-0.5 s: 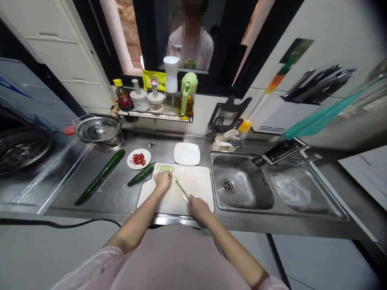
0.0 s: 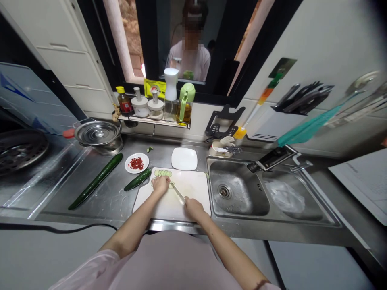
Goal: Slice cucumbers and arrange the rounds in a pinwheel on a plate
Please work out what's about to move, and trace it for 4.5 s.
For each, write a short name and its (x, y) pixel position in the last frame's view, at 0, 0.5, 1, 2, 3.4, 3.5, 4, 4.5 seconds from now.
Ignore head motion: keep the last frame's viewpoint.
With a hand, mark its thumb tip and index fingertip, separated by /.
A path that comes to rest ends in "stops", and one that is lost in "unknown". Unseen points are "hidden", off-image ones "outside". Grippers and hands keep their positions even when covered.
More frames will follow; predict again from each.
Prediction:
kitchen knife: (179, 194) (179, 193) (185, 199) (188, 196) (193, 193) (193, 194) (192, 194) (184, 195)
cucumber slice: (171, 184) (172, 185) (174, 185) (155, 181) hidden hidden hidden hidden
cucumber slice: (169, 174) (169, 174) (169, 174) (169, 174) (175, 178) (177, 183) (175, 187) (173, 186)
left hand: (167, 181)/(169, 182) (168, 180)/(171, 181) (170, 183)/(172, 182) (151, 185)/(153, 184) (172, 175)/(174, 175) (174, 180)/(175, 180) (172, 183)/(172, 183) (170, 183)/(170, 182)
right hand: (189, 203)/(185, 202) (190, 203)/(185, 201) (194, 210)/(190, 208) (194, 205)/(193, 205) (199, 204)/(196, 203) (199, 204)/(196, 203) (197, 203)/(197, 203) (192, 205)/(191, 203)

